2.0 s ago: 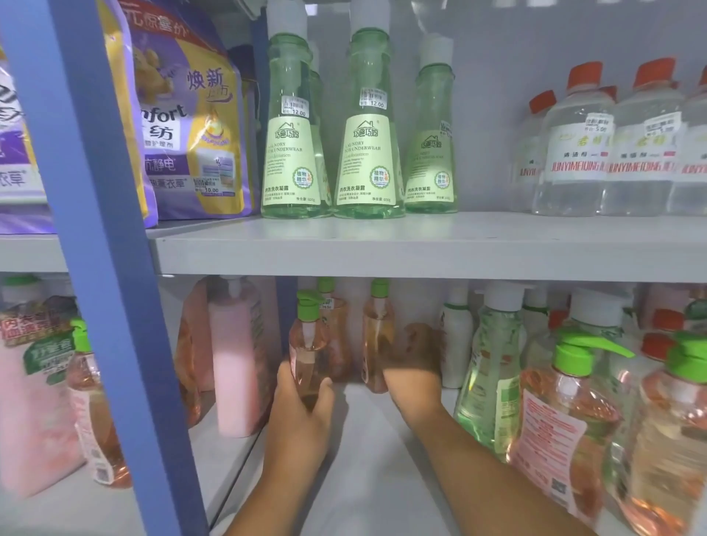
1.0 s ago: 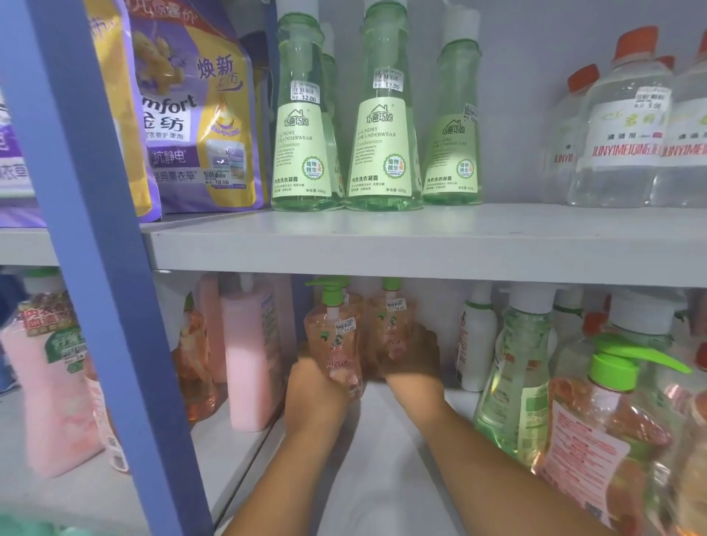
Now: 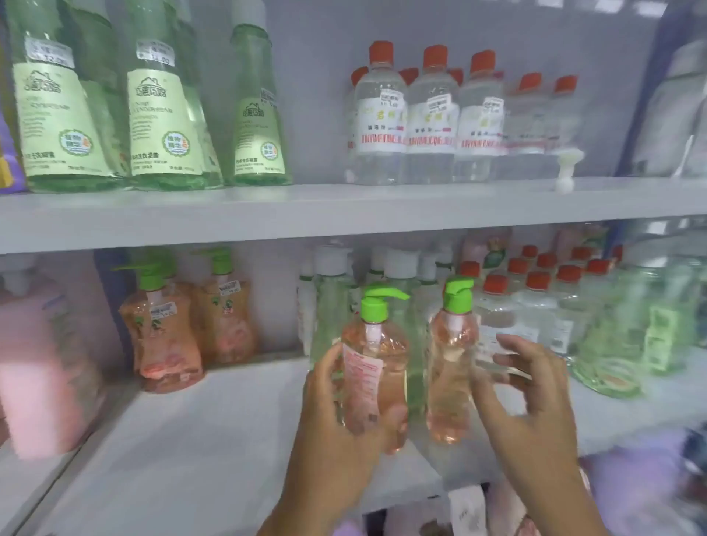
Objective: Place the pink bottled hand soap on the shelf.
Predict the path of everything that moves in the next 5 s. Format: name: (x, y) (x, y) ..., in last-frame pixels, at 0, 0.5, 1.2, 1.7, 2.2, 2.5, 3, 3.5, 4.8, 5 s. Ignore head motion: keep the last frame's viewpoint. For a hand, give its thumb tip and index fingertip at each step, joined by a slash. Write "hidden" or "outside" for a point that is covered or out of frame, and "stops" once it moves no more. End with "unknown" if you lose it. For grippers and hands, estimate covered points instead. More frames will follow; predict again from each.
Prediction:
pink soap bottle with green pump: (373, 374) (268, 384) (160, 361) (158, 351) (156, 352) (154, 353) stops
pink soap bottle with green pump: (452, 367) (368, 386) (235, 344) (231, 328) (226, 325) (226, 323) (214, 323) stops
left hand: (407, 415)/(349, 343) (295, 414)/(257, 357) (149, 380)/(128, 369) (160, 364)/(145, 361) (162, 371)/(148, 359) (157, 376)/(150, 359) (134, 488)/(96, 446) outside outside outside
right hand: (474, 367)/(493, 334) (343, 433)/(380, 355) (207, 370)/(236, 371) (211, 360)/(235, 372) (208, 362)/(232, 340) (206, 360)/(239, 340) (166, 411)/(228, 355) outside outside outside

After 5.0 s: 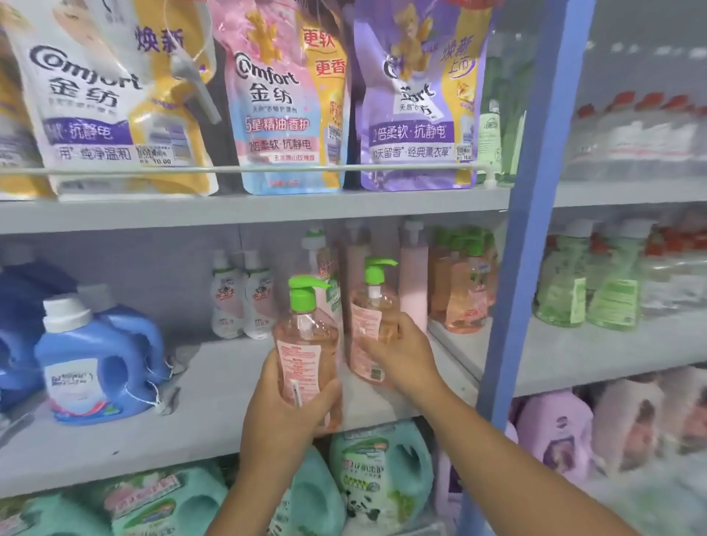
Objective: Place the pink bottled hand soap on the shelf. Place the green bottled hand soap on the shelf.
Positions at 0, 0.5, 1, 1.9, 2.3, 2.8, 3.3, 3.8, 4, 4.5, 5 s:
pink soap bottle with green pump: (308, 362) (413, 383) (628, 356) (503, 298) (486, 305) (488, 299) (485, 298) (478, 292) stops
pink soap bottle with green pump: (374, 326) (548, 381) (642, 321) (518, 294) (503, 291) (497, 288) (499, 287) (493, 282) stops
green soap bottle with white pump: (567, 279) (567, 279) (567, 279) (567, 279) (567, 279) (567, 279) (567, 279) (567, 279) (567, 279) (580, 285) (618, 304)
green soap bottle with white pump: (621, 281) (621, 281) (621, 281) (621, 281) (621, 281) (621, 281) (621, 281) (621, 281) (621, 281) (627, 283) (662, 294)
left hand: (340, 386)/(306, 353) (457, 415)/(427, 371) (686, 388)/(664, 343) (536, 312)/(516, 295) (495, 310)/(492, 302) (503, 313)/(495, 286) (505, 317)/(492, 291) (526, 315)/(510, 294) (592, 287)/(584, 272) (607, 285)/(586, 270) (648, 319)/(634, 289)
right hand: (357, 341)/(372, 323) (530, 406)/(544, 379) (636, 334)/(646, 316) (527, 309)/(523, 293) (504, 302)/(510, 291) (497, 303)/(506, 295) (505, 304)/(509, 292) (551, 298)/(553, 277) (646, 267)/(651, 251) (625, 284)/(620, 264) (661, 302)/(648, 280)

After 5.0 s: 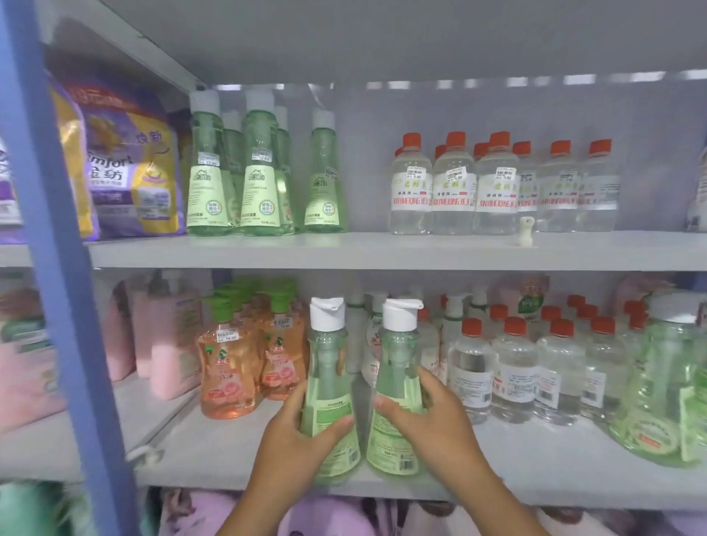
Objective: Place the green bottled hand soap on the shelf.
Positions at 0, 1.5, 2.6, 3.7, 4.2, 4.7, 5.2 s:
green soap bottle with white pump: (329, 392) (234, 161) (231, 163) (177, 167) stops
green soap bottle with white pump: (398, 389) (319, 170) (318, 173) (319, 174) (319, 174) (319, 173) (313, 171)
left hand: (354, 421)/(333, 376) (259, 166)/(232, 165) (243, 196)/(227, 162) (217, 197)/(149, 172) (202, 195)/(177, 181) (196, 191)/(165, 176) (195, 187)/(147, 159)
right hand: (372, 399)/(388, 366) (296, 174)/(320, 176) (305, 167)/(328, 168) (301, 166)/(317, 170) (305, 164)/(314, 166) (306, 165)/(317, 166) (303, 159)/(349, 150)

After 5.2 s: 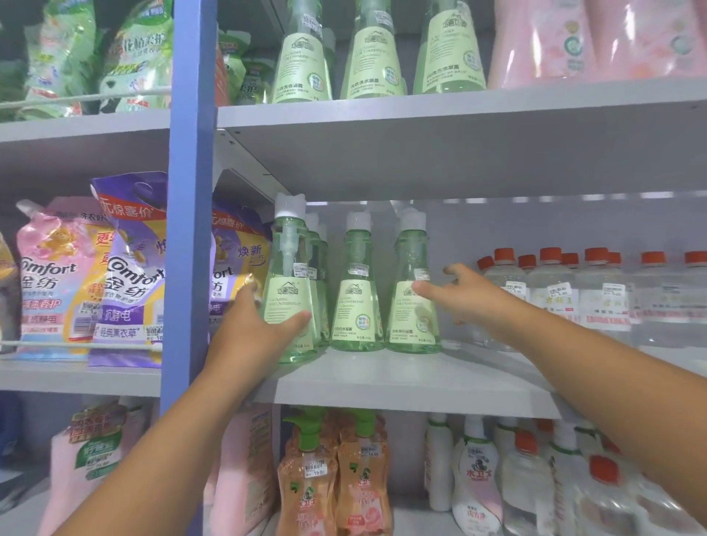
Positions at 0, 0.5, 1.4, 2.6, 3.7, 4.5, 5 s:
green soap bottle with white pump: (413, 287) (538, 309) hidden hidden hidden hidden hidden
green soap bottle with white pump: hidden outside outside outside (356, 285) stops
green soap bottle with white pump: hidden outside outside outside (422, 283) stops
left hand: (307, 307)/(258, 278) (640, 481)/(550, 423) outside (560, 314)/(465, 298) (379, 310)/(336, 288) (378, 311)/(324, 270) (376, 314)/(327, 263)
right hand: (411, 279)/(443, 265) outside outside outside (395, 306)/(423, 279) (412, 310)/(417, 288) (397, 321)/(424, 287)

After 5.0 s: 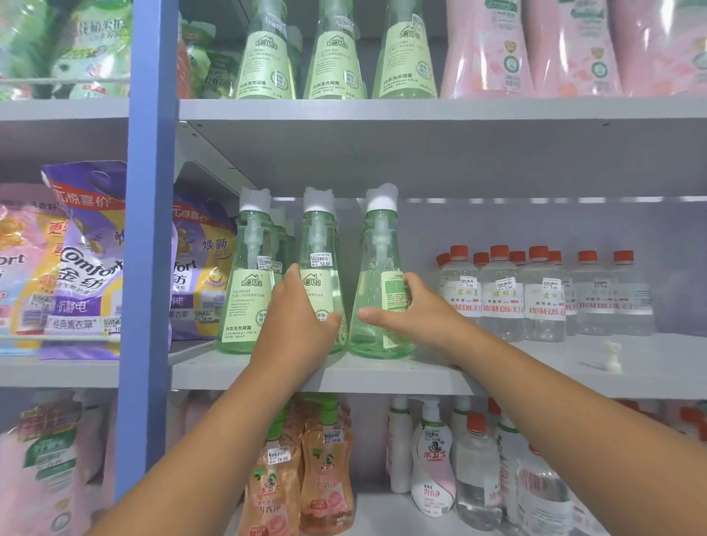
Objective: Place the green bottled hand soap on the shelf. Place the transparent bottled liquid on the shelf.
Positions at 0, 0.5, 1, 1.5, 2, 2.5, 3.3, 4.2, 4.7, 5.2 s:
clear bottle with red cap: (544, 497) (544, 497) (544, 497) (544, 497) (544, 497) (544, 492) (702, 269) (613, 292) stops
clear bottle with red cap: (592, 499) (592, 499) (592, 499) (592, 499) (592, 499) (592, 499) outside outside outside outside
left hand: (339, 306)/(292, 256) (271, 291)/(227, 271) (270, 304)/(236, 275) (268, 303)/(236, 275) (262, 297)/(239, 263) (585, 520)/(530, 469) outside outside outside/(702, 472) outside
right hand: (357, 312)/(385, 280) (372, 312)/(383, 280) (362, 317)/(381, 288) (363, 325)/(377, 299) (386, 303)/(405, 271) (618, 499)/(618, 472) outside/(644, 467) outside outside outside

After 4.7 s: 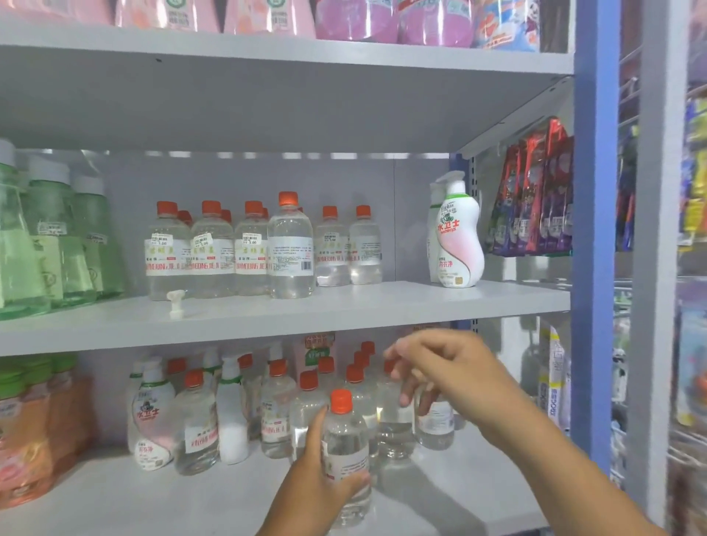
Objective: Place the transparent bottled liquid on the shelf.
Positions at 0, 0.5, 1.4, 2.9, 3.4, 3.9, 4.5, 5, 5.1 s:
clear bottle with red cap: (291, 246) (291, 246) (291, 246) (291, 246) (291, 246) (291, 246) (300, 247) (315, 248) (308, 249)
clear bottle with red cap: (345, 455) (366, 426) stops
white and pink pump bottle: (458, 232) (433, 235) (341, 240) (167, 437) (160, 432) (158, 438) stops
white and pink pump bottle: (437, 234) (430, 235) (417, 237) (248, 435) (230, 429) stops
left hand: (376, 483)/(333, 399) (390, 372)/(396, 369) (356, 241)/(343, 236) (144, 465)/(142, 448) (142, 490)/(138, 473) (193, 357)/(200, 342) (184, 232)/(150, 211) (186, 231)/(167, 225) (186, 231)/(170, 223)
right hand: (396, 344)/(387, 360) (424, 249)/(430, 242) (398, 252)/(405, 245) (216, 483)/(230, 463) (346, 514)/(340, 487) (337, 289)/(323, 286) (294, 230)/(306, 225) (303, 227)/(315, 224) (288, 219)/(309, 221)

